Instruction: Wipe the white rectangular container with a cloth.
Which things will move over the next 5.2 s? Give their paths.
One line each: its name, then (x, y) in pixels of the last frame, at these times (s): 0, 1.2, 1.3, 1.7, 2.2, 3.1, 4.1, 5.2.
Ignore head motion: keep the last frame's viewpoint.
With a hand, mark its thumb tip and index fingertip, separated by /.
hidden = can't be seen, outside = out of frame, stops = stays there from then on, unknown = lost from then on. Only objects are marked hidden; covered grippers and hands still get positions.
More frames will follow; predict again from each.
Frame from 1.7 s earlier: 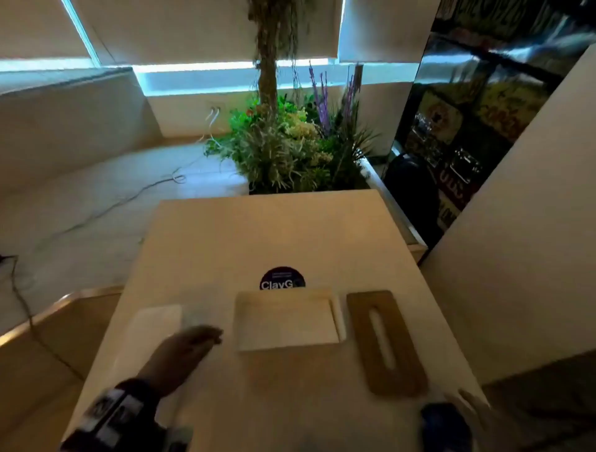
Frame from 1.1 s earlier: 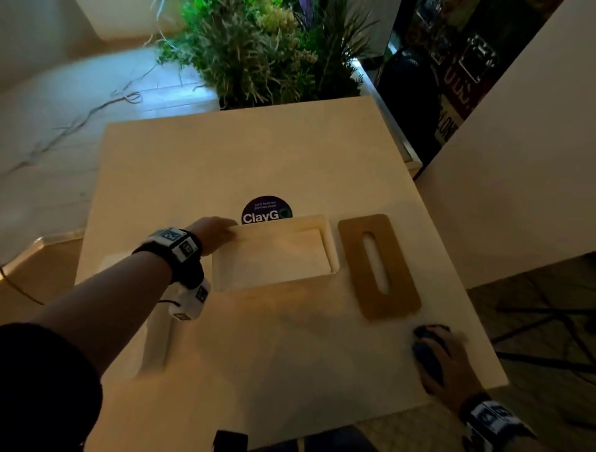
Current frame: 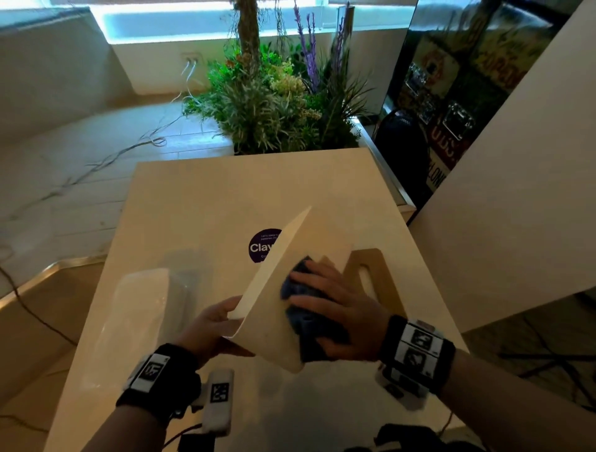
white rectangular container: (289, 287) (310, 294) (308, 297) (298, 265) (287, 258) (301, 265) (307, 280) (300, 285)
blue cloth: (307, 309) (330, 293) (346, 263) (314, 313) (307, 292) (283, 305) (335, 270) (388, 261)
left hand: (252, 333)/(263, 300) (282, 327)/(288, 300) (281, 330)/(287, 302) (264, 309)/(272, 285) (265, 295)/(271, 284) (278, 299)/(289, 303) (275, 307)/(279, 296) (245, 267)/(256, 253)
right hand: (305, 328)/(290, 291) (325, 294)/(322, 274) (347, 259)/(344, 245) (312, 312)/(303, 287) (303, 303)/(299, 271) (276, 329)/(268, 311) (335, 254)/(338, 232) (374, 224)/(355, 242)

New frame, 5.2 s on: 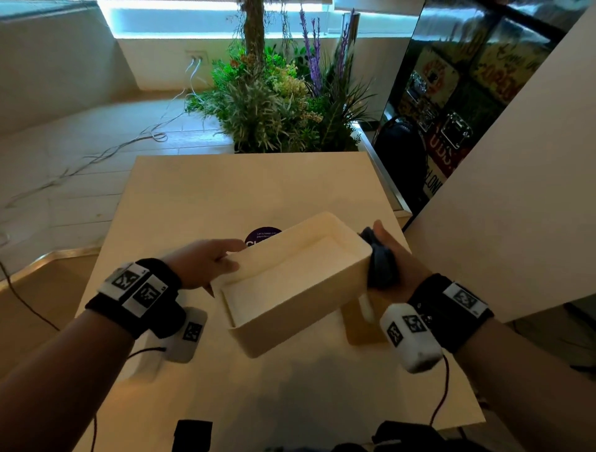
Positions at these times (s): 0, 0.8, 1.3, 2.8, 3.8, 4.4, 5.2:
white rectangular container: (292, 281) (270, 235) (288, 246) (304, 236) (298, 288) (294, 283) (288, 255)
blue cloth: (379, 261) (336, 275) (330, 269) (340, 276) (342, 275) (339, 264) (362, 278)
left hand: (239, 261)/(250, 249) (236, 234)/(204, 220) (255, 250)/(276, 251) (277, 263)/(266, 252) (279, 317)/(290, 280) (271, 309)/(280, 275) (241, 259)/(213, 248)
right hand: (366, 223)/(348, 241) (326, 254)/(335, 254) (323, 261)/(320, 233) (334, 280)/(331, 256) (325, 265)/(315, 235) (330, 248)/(321, 232) (341, 261)/(357, 238)

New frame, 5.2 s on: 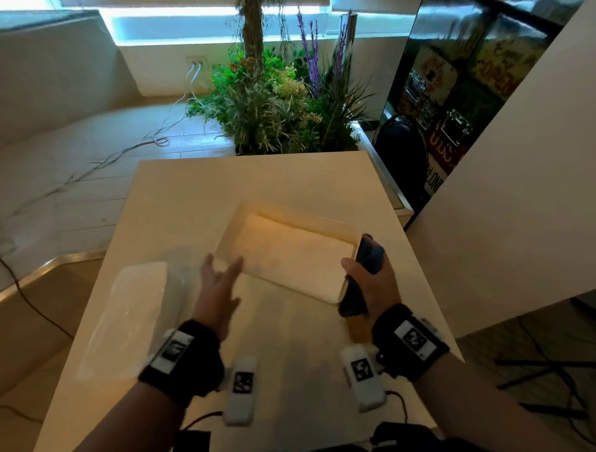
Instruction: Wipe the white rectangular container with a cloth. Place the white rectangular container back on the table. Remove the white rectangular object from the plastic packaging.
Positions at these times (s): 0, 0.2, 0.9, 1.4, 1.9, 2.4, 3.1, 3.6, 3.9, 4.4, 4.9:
white rectangular container: (289, 253) (284, 279) (272, 280) (277, 273) (274, 277) stops
blue cloth: (361, 275) (371, 271) (425, 365) (421, 374) (430, 366) stops
clear plastic packaging: (130, 319) (130, 319) (130, 319) (130, 319) (130, 319) (130, 319) (133, 315) (120, 324) (131, 324) (121, 321) (124, 313)
stack of white tissues: (128, 316) (128, 316) (128, 316) (128, 316) (128, 316) (128, 316) (128, 316) (128, 316) (128, 316) (128, 316) (144, 317)
left hand: (242, 258)/(215, 248) (241, 286)/(236, 270) (223, 276)/(228, 273) (231, 268)/(230, 273) (235, 264)/(218, 262) (90, 330)/(102, 320) (162, 329)/(165, 308) (60, 325)/(59, 310) (98, 339)/(100, 330) (60, 320)/(77, 313) (117, 305)/(117, 295)
right hand: (340, 259)/(356, 236) (349, 257)/(353, 260) (421, 351)/(427, 339) (416, 377)/(421, 358) (399, 340)/(398, 330) (176, 324)/(177, 323) (161, 312)/(161, 312) (167, 323)/(164, 329) (163, 323)/(157, 336) (173, 301)/(167, 311) (157, 303)/(173, 294)

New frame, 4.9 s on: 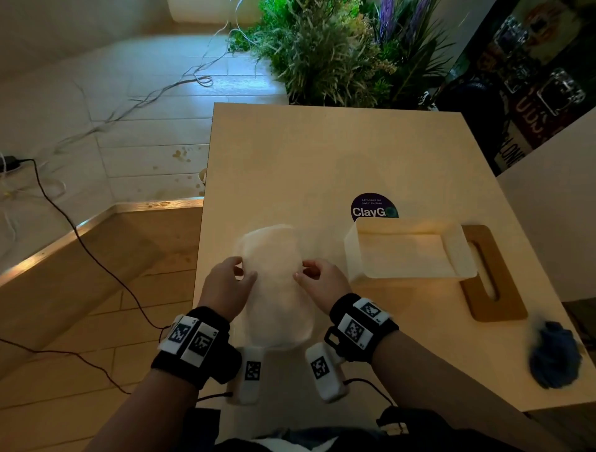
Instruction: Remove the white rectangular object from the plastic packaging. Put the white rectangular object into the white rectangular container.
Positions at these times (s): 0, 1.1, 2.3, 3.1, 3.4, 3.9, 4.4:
stack of white tissues: (277, 284) (268, 256) (418, 251) (402, 261) (409, 260) stops
stack of white tissues: hidden hidden (297, 267) (297, 267) (297, 267) (274, 281) (273, 267)
left hand: (255, 271)/(245, 259) (269, 281)/(241, 225) (379, 233)/(375, 229) (385, 278)/(391, 254) (309, 262)/(317, 256) (262, 290)/(256, 271) (265, 277)/(239, 253)
right hand: (295, 272)/(301, 262) (280, 265)/(300, 237) (464, 262)/(467, 263) (424, 272)/(411, 250) (440, 231)/(433, 226) (291, 287)/(291, 265) (289, 275)/(304, 251)

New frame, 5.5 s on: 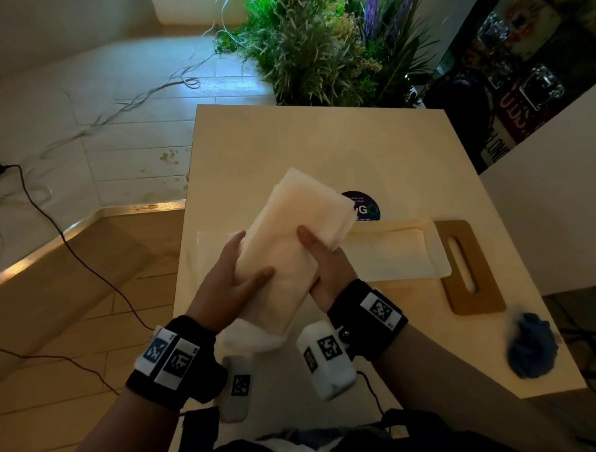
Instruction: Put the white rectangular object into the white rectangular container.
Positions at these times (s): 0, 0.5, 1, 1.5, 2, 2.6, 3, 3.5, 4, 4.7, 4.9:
stack of white tissues: (291, 250) (396, 238) (385, 254) (382, 254) (379, 256) (389, 252) (389, 252) (389, 252) (389, 252) (389, 252) hidden
stack of white tissues: (253, 331) (253, 331) (253, 331) (253, 331) (253, 331) (253, 331) (252, 285) (262, 274) (261, 269) (322, 260) (385, 247)
left hand: (275, 268)/(249, 231) (357, 233)/(350, 211) (346, 231)/(345, 231) (364, 274)/(369, 235) (365, 276)/(368, 238) (252, 299)/(262, 290) (243, 283)/(225, 266) (257, 290)/(243, 254) (254, 296)/(237, 257) (288, 276)/(287, 263) (332, 250)/(329, 239)
right hand: (298, 231)/(293, 228) (452, 231)/(441, 226) (429, 251)/(433, 259) (416, 263)/(401, 235) (412, 264)/(398, 238) (279, 294)/(268, 284) (274, 285)/(278, 263) (265, 280)/(279, 260) (262, 290)/(277, 255) (325, 251)/(321, 242) (398, 244)/(401, 230)

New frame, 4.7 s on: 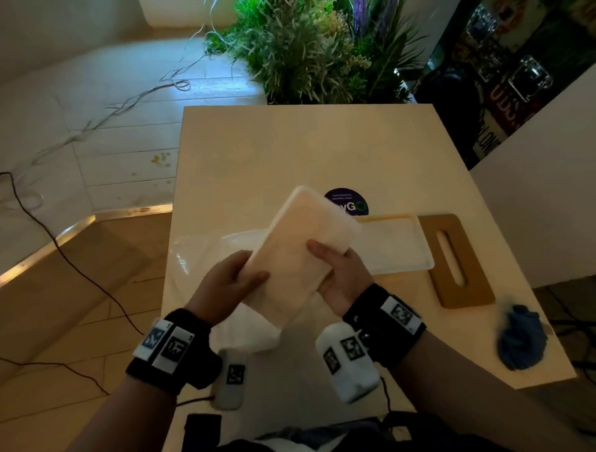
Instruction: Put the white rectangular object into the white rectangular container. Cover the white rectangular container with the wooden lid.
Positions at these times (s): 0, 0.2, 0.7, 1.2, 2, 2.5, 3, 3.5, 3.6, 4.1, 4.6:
white rectangular container: (384, 245) (384, 245) (384, 245) (384, 245) (384, 245) (384, 245) (384, 245) (372, 256) hidden hidden hidden
slotted wooden lid: (454, 260) (454, 260) (454, 260) (454, 260) (454, 260) (451, 256) (417, 217) (377, 240) stops
stack of white tissues: (296, 256) (358, 241) (392, 243) (393, 238) (407, 234) (408, 234) (412, 235) (404, 231) stops
left hand: (268, 274)/(268, 261) (312, 247)/(310, 236) (328, 234)/(331, 224) (373, 259)/(367, 232) (381, 248)/(377, 221) (387, 234)/(389, 235) (384, 233)/(385, 235) (319, 246)/(312, 239) (321, 253)/(312, 243) (319, 256)/(313, 242) (325, 265)/(315, 247)
right hand: (306, 248)/(303, 239) (379, 239)/(383, 224) (427, 243)/(423, 235) (408, 251)/(402, 247) (416, 222)/(420, 220) (432, 269)/(449, 250) (424, 257)/(423, 227) (389, 272)/(375, 246) (387, 273)/(371, 247) (398, 271)/(380, 253) (426, 243)/(421, 228)

